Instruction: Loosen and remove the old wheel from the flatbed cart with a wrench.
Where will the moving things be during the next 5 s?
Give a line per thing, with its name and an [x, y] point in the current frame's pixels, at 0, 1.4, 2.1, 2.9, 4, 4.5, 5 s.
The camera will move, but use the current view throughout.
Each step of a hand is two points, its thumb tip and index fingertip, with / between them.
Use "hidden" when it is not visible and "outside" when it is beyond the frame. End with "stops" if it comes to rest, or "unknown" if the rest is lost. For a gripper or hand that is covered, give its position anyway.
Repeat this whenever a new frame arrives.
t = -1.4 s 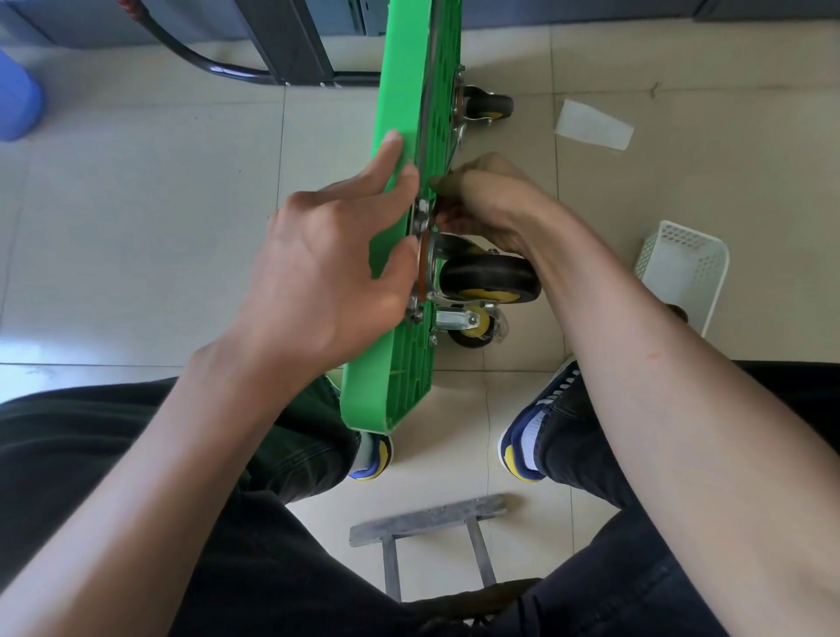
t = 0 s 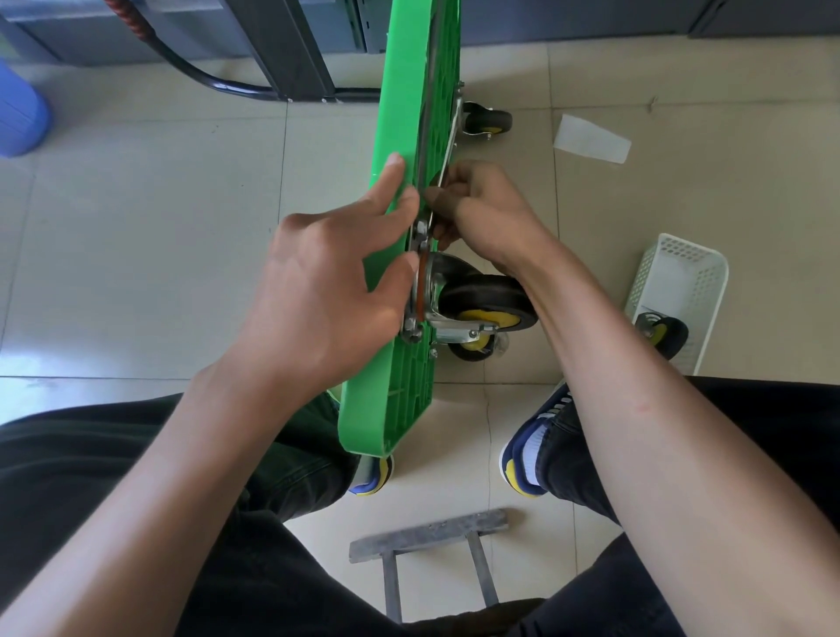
silver open-ended wrench: [449, 158] [485, 198] [501, 207] [524, 196] [455, 215] [454, 201] [457, 155]
left hand: [405, 262]/[417, 204] [412, 252]/[420, 193] [410, 253]/[415, 193] [410, 251]/[419, 193] [407, 258]/[418, 194] [413, 258]/[420, 191] [411, 255]/[413, 183]
right hand: [427, 194]/[430, 200] [456, 221]/[454, 220] [472, 224]/[469, 210] [519, 197]/[525, 182] [445, 207]/[444, 220] [436, 203]/[440, 215] [437, 174]/[443, 184]

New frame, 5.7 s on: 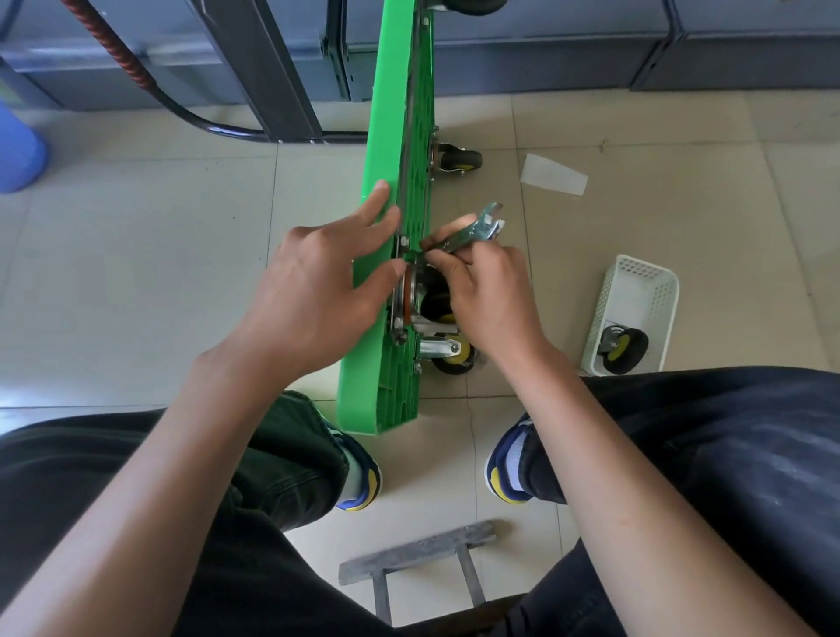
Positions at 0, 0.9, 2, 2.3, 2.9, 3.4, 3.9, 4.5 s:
silver open-ended wrench: [462, 236] [458, 215] [431, 228] [435, 201] [452, 202] [479, 220] [456, 217] [444, 230]
right hand: [435, 250]/[433, 248] [454, 209]/[452, 218] [421, 226]/[420, 239] [418, 210]/[427, 216] [424, 229]/[435, 223] [452, 235]/[457, 231] [449, 216]/[448, 221] [432, 232]/[433, 241]

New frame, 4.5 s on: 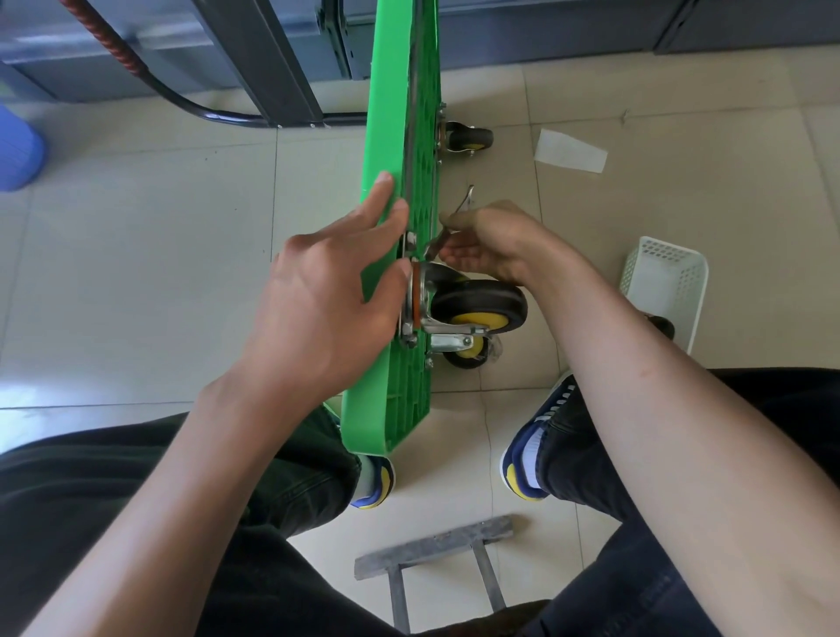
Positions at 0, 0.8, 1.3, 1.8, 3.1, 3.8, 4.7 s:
silver open-ended wrench: [453, 221] [448, 213] [445, 211] [443, 173] [468, 217] [446, 210] [438, 168]
right hand: [440, 223]/[441, 232] [432, 217]/[436, 225] [430, 215]/[435, 223] [425, 194]/[437, 203] [461, 216]/[458, 228] [434, 216]/[437, 218] [423, 194]/[429, 193]

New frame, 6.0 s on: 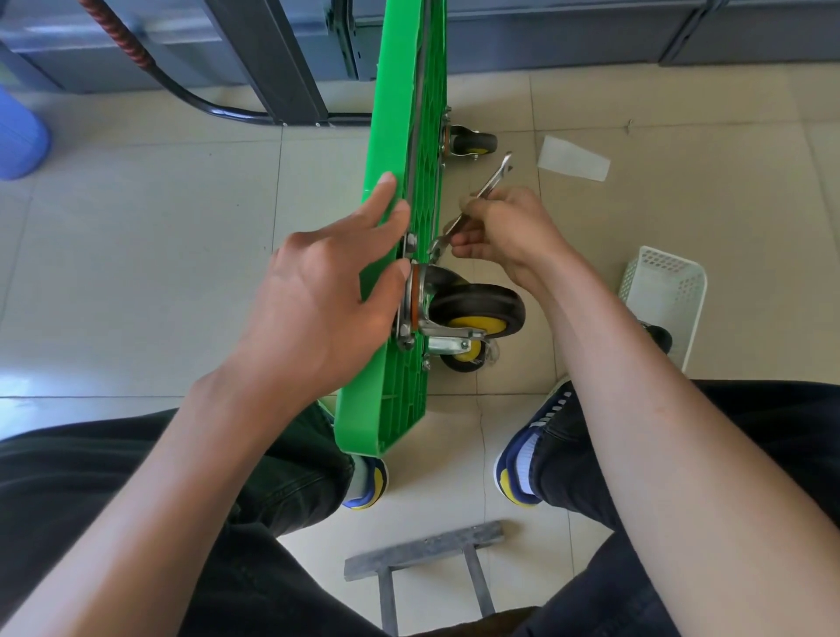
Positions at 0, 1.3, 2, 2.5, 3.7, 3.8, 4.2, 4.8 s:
silver open-ended wrench: [472, 208] [437, 173] [472, 236] [510, 197] [442, 229] [440, 225] [452, 192] [485, 230]
right hand: [464, 207]/[462, 213] [424, 194]/[424, 190] [446, 255]/[439, 250] [495, 201]/[508, 174] [433, 231]/[433, 237] [429, 229]/[430, 236] [435, 211]/[436, 224] [446, 251]/[447, 250]

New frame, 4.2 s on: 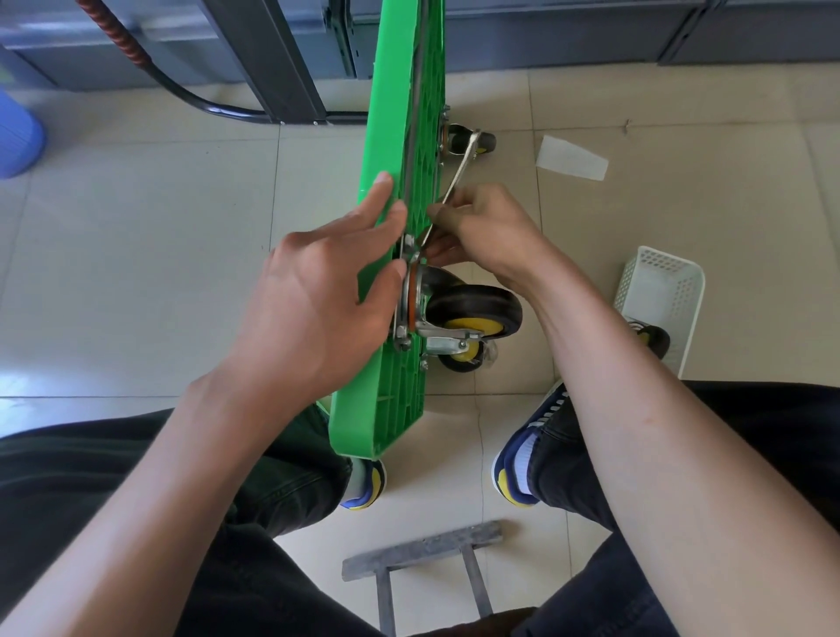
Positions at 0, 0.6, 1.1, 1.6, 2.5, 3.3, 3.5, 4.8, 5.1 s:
silver open-ended wrench: [450, 192] [483, 230] [487, 193] [458, 223] [446, 213] [450, 180] [454, 187] [445, 241] [445, 237]
right hand: [433, 211]/[434, 224] [443, 252]/[445, 250] [470, 200]/[492, 176] [447, 227]/[446, 230] [430, 226]/[434, 228] [423, 222]/[440, 197] [427, 229]/[443, 201] [435, 244]/[428, 251] [438, 242]/[430, 248]

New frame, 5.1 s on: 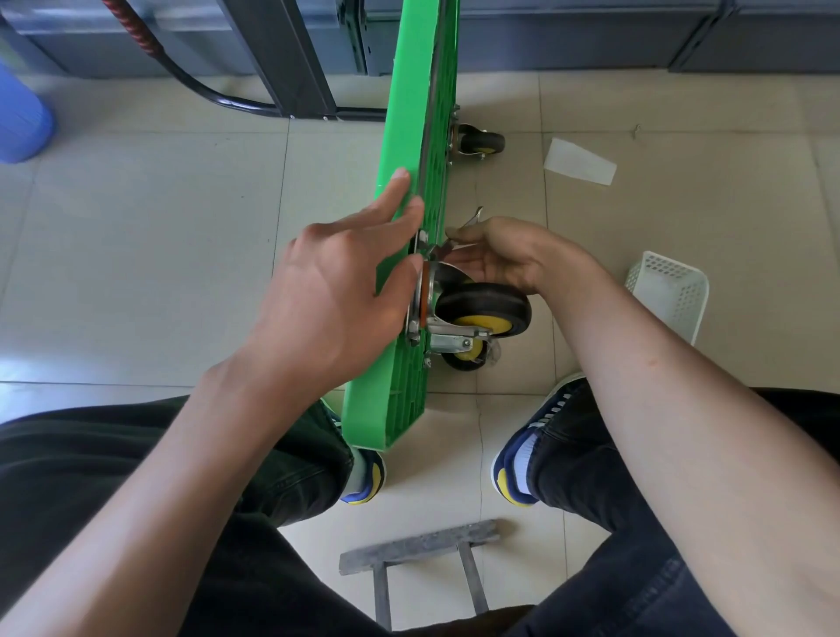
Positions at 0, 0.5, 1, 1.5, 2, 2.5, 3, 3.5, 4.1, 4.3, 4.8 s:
silver open-ended wrench: [455, 235] [457, 197] [468, 180] [476, 231] [525, 220] [537, 214] [584, 319] [675, 384] [646, 377] [616, 364] [584, 359]
left hand: [410, 259]/[422, 206] [409, 258]/[421, 206] [409, 259]/[421, 207] [410, 257]/[422, 206] [414, 255]/[425, 195] [415, 234]/[431, 205] [462, 331]/[474, 298] [607, 429]/[633, 432] [595, 348]/[607, 354] [590, 343]/[595, 347] [575, 345]/[583, 340]
right hand: [448, 240]/[440, 246] [441, 213]/[448, 205] [437, 221]/[452, 201] [447, 254]/[452, 237] [492, 233]/[513, 215] [509, 216]/[519, 212] [572, 313]/[569, 303] [664, 383]/[691, 390] [662, 386]/[658, 388] [629, 385]/[630, 381] [589, 396]/[583, 382]

